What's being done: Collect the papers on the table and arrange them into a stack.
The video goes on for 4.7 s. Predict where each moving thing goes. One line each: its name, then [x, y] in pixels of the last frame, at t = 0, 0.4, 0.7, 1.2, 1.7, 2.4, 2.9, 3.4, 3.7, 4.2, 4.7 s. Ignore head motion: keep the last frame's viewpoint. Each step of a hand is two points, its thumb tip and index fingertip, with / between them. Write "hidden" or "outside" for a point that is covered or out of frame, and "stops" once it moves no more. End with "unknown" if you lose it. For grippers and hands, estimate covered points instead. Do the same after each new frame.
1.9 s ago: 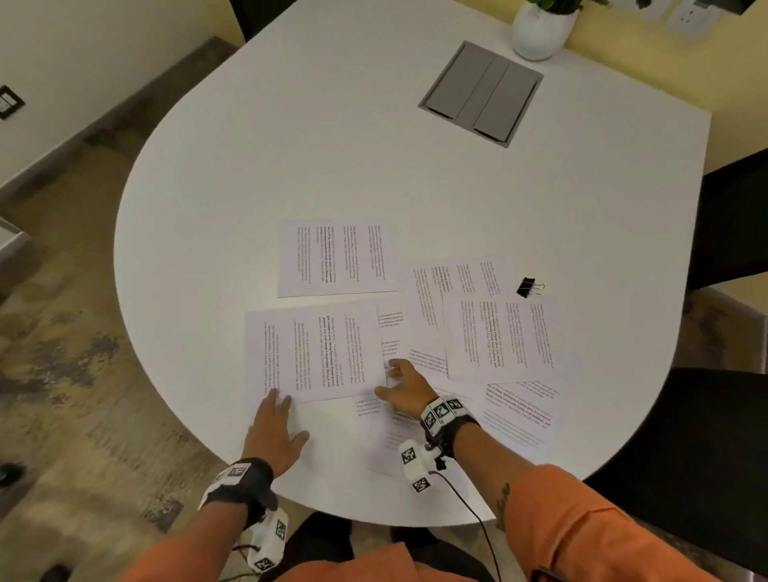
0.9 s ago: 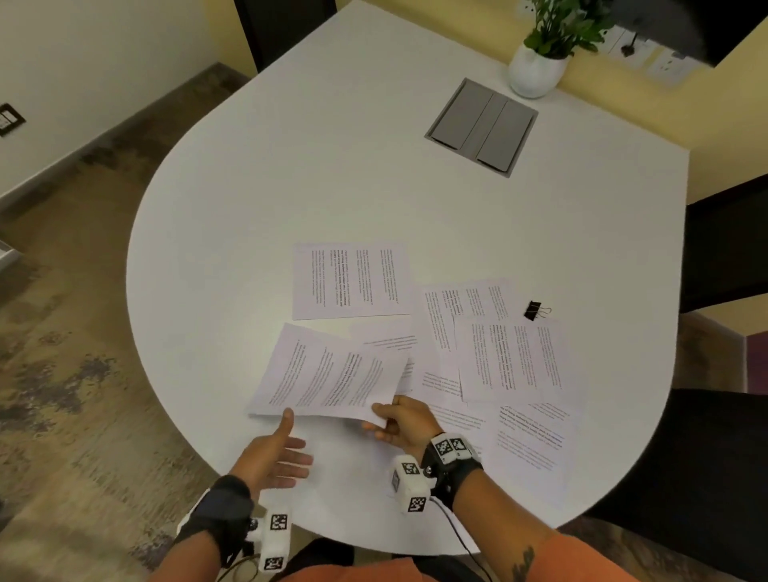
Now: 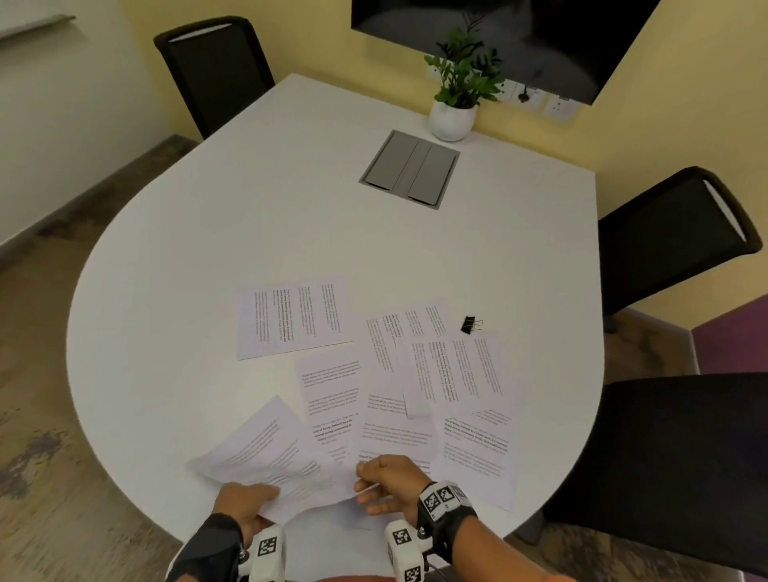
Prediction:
printed paper sheet: [276, 466] [298, 477] [335, 467] [353, 455] [355, 448] [362, 454] [363, 456] [363, 449] [371, 442] [353, 440] hidden
printed paper sheet: [456, 372] [456, 372] [456, 372] [456, 372] [456, 372] [456, 372] [459, 376] [496, 387] [496, 393] [429, 431] [413, 426]
left hand: [278, 499]/[278, 491] [299, 490]/[285, 468] [337, 477]/[323, 441] [342, 483]/[326, 459] [341, 465]/[329, 448] [352, 473]/[342, 455] [353, 478]/[342, 461] [350, 470]/[337, 454] [356, 461]/[345, 444] [381, 453]/[368, 426] [381, 427]/[375, 410]
right hand: [356, 469]/[359, 477] [368, 464]/[375, 465] [367, 463]/[362, 468] [393, 446]/[391, 441] [470, 396]/[494, 401] [473, 394]/[523, 396] [484, 401]/[499, 401] [534, 395]/[537, 405] [541, 374]/[547, 390] [465, 372]/[467, 393] [452, 371]/[446, 365]

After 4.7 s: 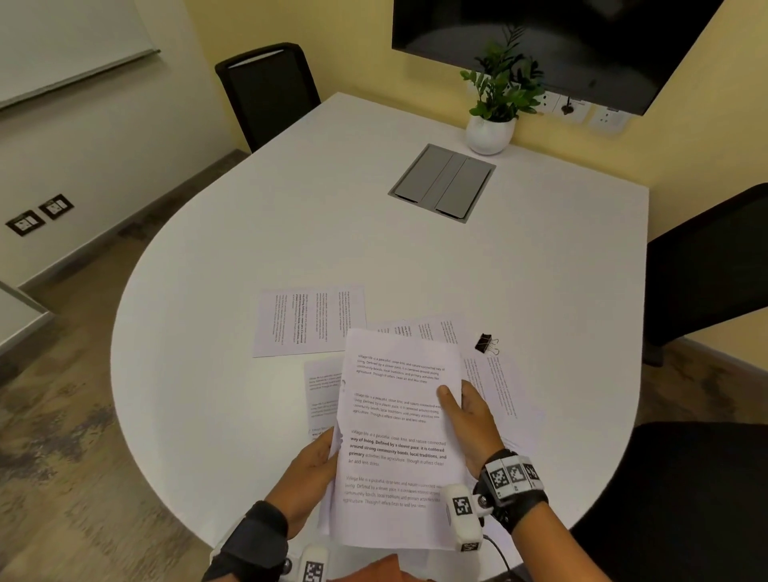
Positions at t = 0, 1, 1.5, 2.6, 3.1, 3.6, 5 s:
printed paper sheet: [396, 439] [364, 438] [359, 440] [342, 453] [341, 442] [344, 435] hidden
printed paper sheet: [494, 394] [494, 394] [507, 355] [526, 380] [532, 417] [429, 516] [382, 468]
left hand: [355, 435]/[358, 418] [335, 454]/[333, 443] [332, 457]/[331, 449] [313, 473]/[310, 462] [311, 463]/[310, 448] [341, 468]/[343, 443] [347, 442]/[360, 425]
right hand: [443, 388]/[439, 380] [488, 416]/[534, 419] [487, 421]/[526, 413] [543, 396]/[543, 396] [591, 362]/[591, 355] [493, 333]/[491, 336] [440, 404]/[440, 387]

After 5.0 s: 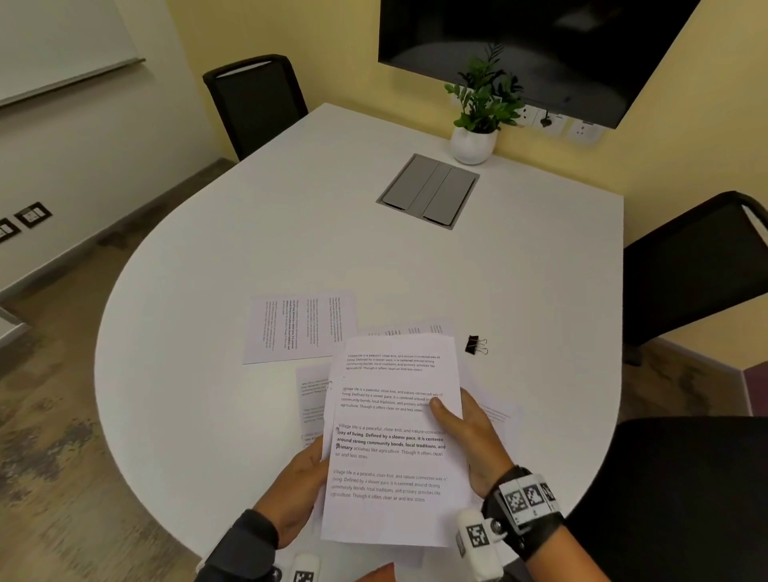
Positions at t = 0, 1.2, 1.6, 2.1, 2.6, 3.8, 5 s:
printed paper sheet: [394, 439] [349, 461] [353, 456] [343, 439] [338, 436] hidden hidden
printed paper sheet: [498, 420] [498, 420] [512, 439] [544, 444] [555, 421] [355, 494] [333, 484]
left hand: [343, 441]/[355, 425] [324, 493]/[316, 471] [329, 485]/[319, 463] [319, 472]/[311, 451] [312, 466]/[306, 443] [336, 474]/[336, 434] [295, 476]/[292, 450]
right hand: [433, 402]/[433, 386] [481, 442]/[520, 399] [486, 444]/[511, 413] [534, 426]/[536, 428] [566, 361]/[565, 352] [425, 386]/[437, 369] [407, 433]/[413, 418]

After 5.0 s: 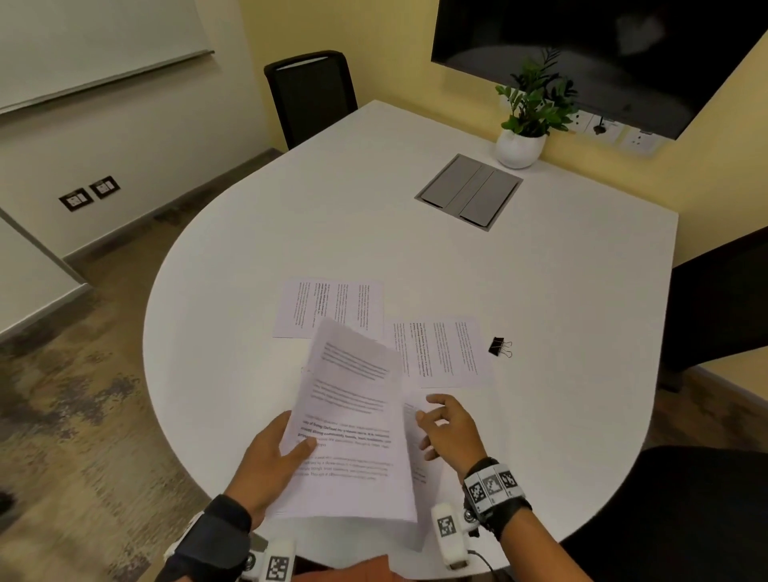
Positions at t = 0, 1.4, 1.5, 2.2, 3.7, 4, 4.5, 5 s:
printed paper sheet: [348, 430] [282, 437] [284, 436] [315, 420] hidden hidden hidden hidden
printed paper sheet: [422, 468] [411, 458] [420, 459] [473, 403] [370, 434] [369, 437] [372, 390] [359, 416]
left hand: [312, 436]/[312, 414] [248, 461]/[242, 437] [251, 458]/[244, 435] [280, 441]/[274, 418] [318, 434]/[332, 418] [316, 427]/[322, 414] [324, 410]/[324, 390] [318, 407]/[315, 391]
right hand: [422, 418]/[429, 405] [439, 442]/[443, 434] [447, 441]/[451, 431] [513, 369]/[513, 356] [417, 396]/[418, 384] [412, 398]/[412, 383] [409, 402]/[414, 386] [400, 409]/[393, 396]

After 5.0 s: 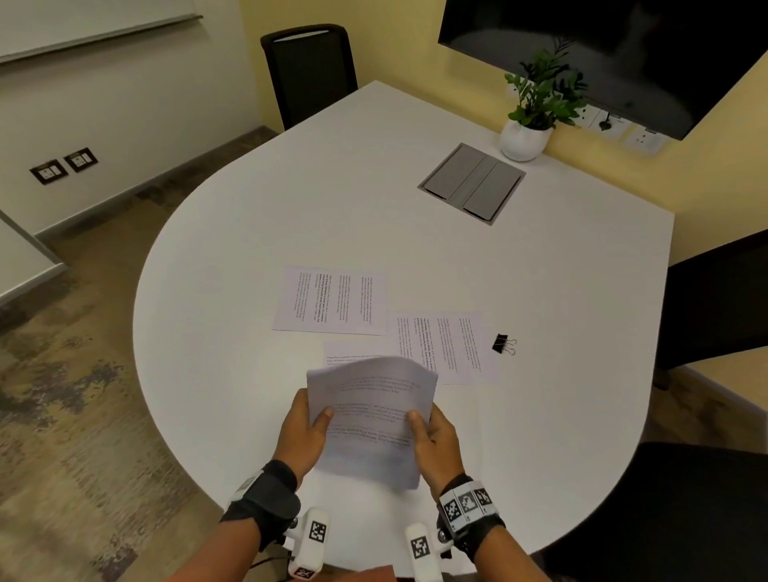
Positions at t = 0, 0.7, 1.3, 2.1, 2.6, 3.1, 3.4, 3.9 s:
printed paper sheet: [370, 418] [353, 402] [336, 374] [338, 376] [346, 383] [329, 380] hidden hidden
printed paper sheet: [442, 346] [442, 346] [442, 346] [465, 342] [507, 359] [406, 396] [394, 410] [391, 427]
left hand: [330, 409]/[326, 392] [322, 413]/[318, 396] [309, 384]/[299, 371] [309, 390]/[303, 374] [317, 396]/[312, 378] [343, 403]/[340, 386] [342, 418]/[339, 391] [349, 434]/[355, 400]
right hand: [414, 412]/[406, 398] [423, 376]/[423, 376] [451, 367]/[502, 370] [495, 354]/[500, 352] [557, 334]/[555, 327] [457, 352]/[456, 346] [448, 370]/[458, 356] [447, 379]/[461, 354]

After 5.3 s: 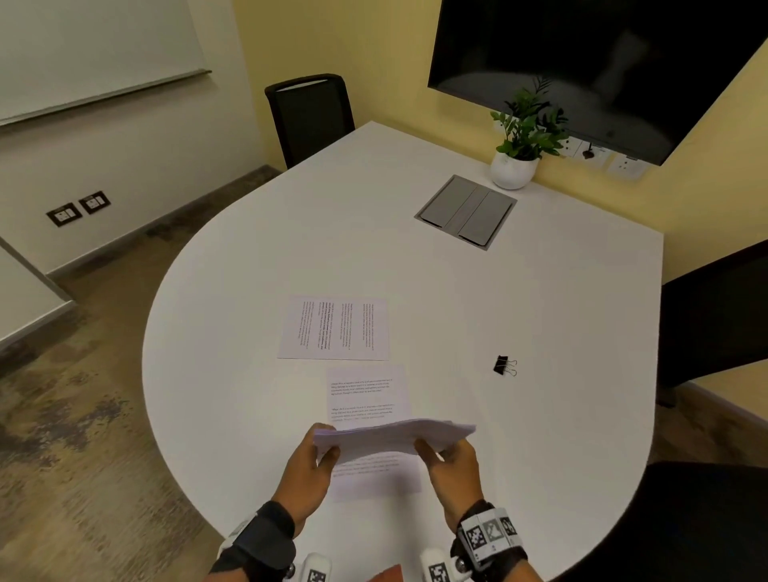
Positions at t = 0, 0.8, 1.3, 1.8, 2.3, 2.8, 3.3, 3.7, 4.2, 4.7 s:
printed paper sheet: [390, 438] [359, 436] [298, 414] [299, 408] [298, 409] [302, 415] [323, 424] hidden hidden hidden
printed paper sheet: [370, 414] [370, 414] [370, 414] [370, 414] [378, 429] [424, 412] [427, 403] [387, 424] [382, 437] [382, 439]
left hand: [334, 449]/[342, 433] [323, 446]/[319, 430] [267, 425]/[259, 411] [268, 418]/[259, 407] [264, 422]/[255, 408] [270, 429]/[260, 414] [303, 438]/[292, 415] [338, 453]/[332, 425] [344, 465]/[336, 431] [346, 463]/[336, 427]
right hand: [420, 443]/[423, 429] [395, 413]/[395, 399] [380, 402]/[396, 368] [383, 411]/[397, 359] [401, 415]/[404, 391] [462, 394]/[462, 391] [472, 375]/[471, 365] [433, 390]/[436, 370] [431, 397]/[437, 374] [432, 400]/[445, 379]

